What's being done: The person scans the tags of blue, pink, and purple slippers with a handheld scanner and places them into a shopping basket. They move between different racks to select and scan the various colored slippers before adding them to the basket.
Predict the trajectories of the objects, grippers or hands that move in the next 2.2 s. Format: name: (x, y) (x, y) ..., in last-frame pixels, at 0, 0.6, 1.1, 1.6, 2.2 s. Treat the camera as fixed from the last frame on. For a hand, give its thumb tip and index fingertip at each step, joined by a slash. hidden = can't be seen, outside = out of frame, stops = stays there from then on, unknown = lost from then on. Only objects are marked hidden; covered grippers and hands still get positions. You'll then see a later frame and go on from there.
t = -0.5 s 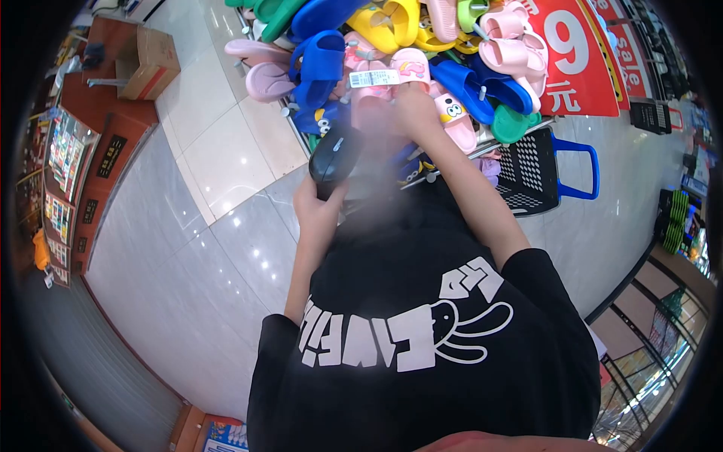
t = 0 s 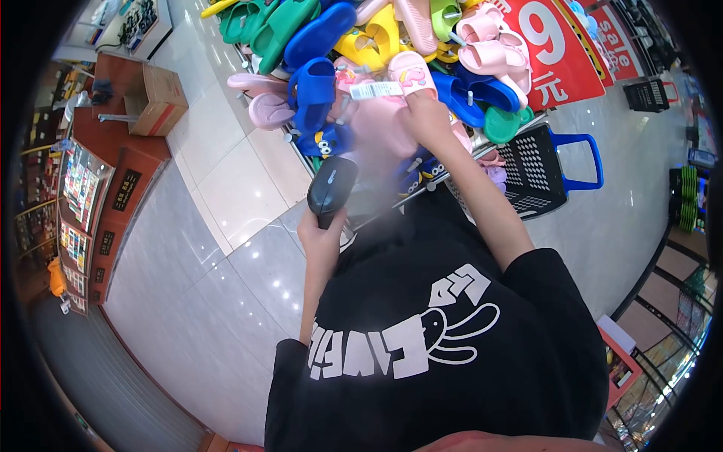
pink cartoon slippers with tag: (407, 93) (500, 202) (515, 246) (502, 199) (511, 172)
black handheld scanner: (330, 189) (416, 189) (489, 243) (464, 264) (453, 253)
left hand: (342, 210)/(334, 200) (418, 214)/(413, 203) (485, 261)/(481, 244) (463, 279)/(457, 266) (454, 266)/(446, 256)
right hand: (408, 109)/(409, 104) (504, 215)/(498, 203) (517, 254)/(514, 247) (506, 205)/(503, 204) (497, 191)/(497, 191)

